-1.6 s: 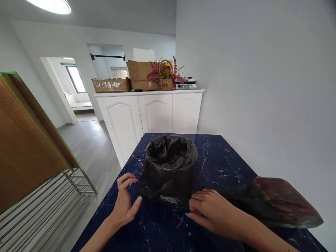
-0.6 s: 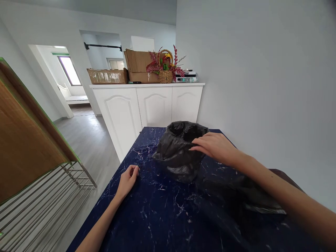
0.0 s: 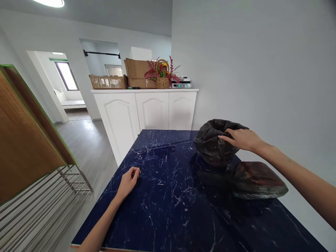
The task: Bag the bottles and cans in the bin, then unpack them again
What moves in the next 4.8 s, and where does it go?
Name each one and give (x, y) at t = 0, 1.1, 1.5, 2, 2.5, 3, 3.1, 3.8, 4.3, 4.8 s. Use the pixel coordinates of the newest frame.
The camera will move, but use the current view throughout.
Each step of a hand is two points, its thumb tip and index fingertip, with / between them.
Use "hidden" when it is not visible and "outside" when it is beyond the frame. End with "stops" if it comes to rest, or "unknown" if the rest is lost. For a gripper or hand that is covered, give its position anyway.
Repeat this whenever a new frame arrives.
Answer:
bin lined with black bag: (218, 142) (226, 146) stops
black plastic bag: (255, 181) (255, 181) (255, 181) (255, 181) (255, 181) (255, 181) (255, 181) (255, 181) (255, 181) (233, 185)
left hand: (140, 168)/(139, 174) (144, 212)/(145, 193) (145, 211)/(145, 193) unknown
right hand: (220, 136)/(226, 135) (187, 217)/(185, 197) (188, 217)/(186, 198) (189, 216)/(187, 198) (189, 216)/(187, 199) (190, 217)/(187, 199) (190, 217)/(187, 200) (194, 217)/(190, 201) (231, 202)/(228, 194) (208, 210)/(204, 203)

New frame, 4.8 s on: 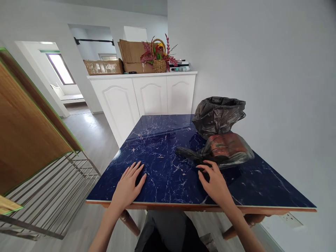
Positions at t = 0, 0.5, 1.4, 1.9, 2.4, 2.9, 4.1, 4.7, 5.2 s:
black plastic bag: (223, 151) (166, 159) (166, 163) (169, 160) (163, 159) (163, 162) (166, 172) (163, 176) (160, 175)
left hand: (145, 176)/(144, 165) (139, 170)/(144, 165) (164, 168)/(164, 168) (161, 165)/(161, 168) (139, 153)/(137, 149) (144, 156)/(144, 157) (168, 217)/(180, 209) (134, 189)/(131, 190) (157, 188)/(162, 179)
right hand: (200, 171)/(197, 168) (174, 184)/(167, 184) (179, 181)/(177, 172) (178, 180)/(178, 172) (180, 182)/(175, 176) (181, 191)/(180, 199) (180, 181)/(182, 187) (178, 173)/(181, 179) (175, 171)/(177, 176)

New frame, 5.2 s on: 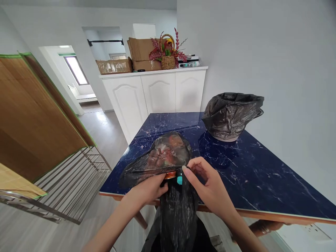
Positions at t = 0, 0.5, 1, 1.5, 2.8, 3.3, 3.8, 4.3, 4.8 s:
black plastic bag: (169, 172) (168, 175) (170, 178) (172, 180) (166, 178) (169, 174) (174, 179) (170, 184) (170, 181)
orange soda can: (170, 174) (168, 175) (161, 181) (156, 198) (131, 145) (138, 141) stops
clear bottle with teal cap: (181, 167) (181, 167) (181, 167) (181, 167) (181, 167) (181, 167) (187, 161) (128, 148) (116, 149)
left hand: (165, 184)/(170, 176) (168, 183)/(173, 166) (170, 182)/(167, 185) (157, 208)/(157, 189) (137, 143)/(126, 131) (165, 192)/(178, 187) (181, 181)/(190, 178) (92, 149)/(95, 137) (109, 131)/(105, 132)
right hand: (185, 168)/(187, 173) (187, 166)/(189, 169) (188, 176)/(190, 179) (188, 177)/(190, 181) (186, 177)/(188, 184) (191, 173)/(191, 178) (192, 172)/(192, 176) (192, 173)/(193, 179) (191, 173)/(192, 181)

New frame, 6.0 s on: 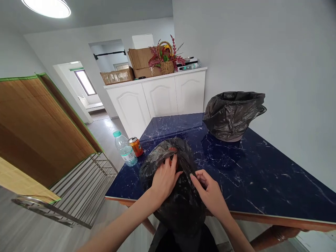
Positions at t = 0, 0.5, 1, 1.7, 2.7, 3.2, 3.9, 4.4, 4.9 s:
black plastic bag: (176, 183) (176, 174) (168, 186) (170, 185) (166, 181) (169, 182) (164, 183) (164, 183) (167, 182)
orange soda can: (171, 155) (169, 184) (115, 170) (118, 164) stops
clear bottle with teal cap: hidden hidden hidden hidden (145, 172) (135, 178) (99, 173) (102, 171) (97, 172)
left hand: (177, 170)/(175, 155) (171, 189)/(169, 171) (123, 162)/(107, 152) unknown

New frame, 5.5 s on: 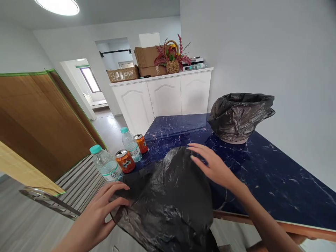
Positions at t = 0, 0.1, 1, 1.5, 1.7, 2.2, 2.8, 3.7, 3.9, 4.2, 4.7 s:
black plastic bag: (171, 196) (171, 197) (189, 178) (191, 177) (190, 176) (190, 178) (192, 180) (185, 179) (192, 182) (190, 181) (189, 177)
left hand: (112, 208)/(129, 206) (115, 209)/(130, 206) (163, 177)/(169, 167) (168, 200)/(162, 207) (178, 218)/(169, 214) (153, 207)/(152, 219) (168, 225)/(183, 198) (152, 155)/(154, 141) (181, 179)/(184, 158) (195, 184)/(195, 166) (174, 174)/(176, 162)
right hand: (193, 158)/(186, 150) (180, 167)/(175, 157) (218, 175)/(216, 166) (214, 183)/(209, 167) (212, 180)/(209, 165) (219, 186)/(215, 166) (222, 205)/(215, 180) (229, 176)/(225, 175) (227, 178)/(227, 165) (195, 186)/(192, 167) (208, 180)/(205, 166)

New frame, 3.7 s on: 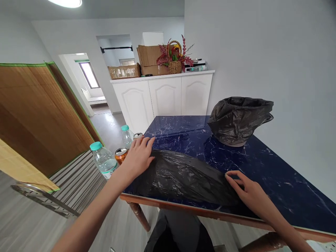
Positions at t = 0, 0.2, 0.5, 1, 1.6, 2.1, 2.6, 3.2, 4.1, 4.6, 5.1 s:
black plastic bag: (185, 178) (192, 181) (189, 180) (188, 177) (190, 177) (195, 182) (204, 182) (214, 183) (221, 190) (224, 192) (213, 188)
left hand: (153, 154)/(156, 140) (182, 178)/(186, 158) (194, 184)/(195, 166) (174, 174)/(176, 162) (173, 180)/(177, 168) (148, 202)/(157, 192) (164, 214)/(172, 214) (208, 202)/(212, 183) (195, 176)/(198, 161) (205, 191)/(210, 174) (195, 191)/(200, 172)
right hand: (228, 177)/(224, 176) (227, 179)/(227, 166) (194, 186)/(191, 168) (207, 181)/(204, 167) (218, 181)/(217, 168) (190, 202)/(186, 179) unknown

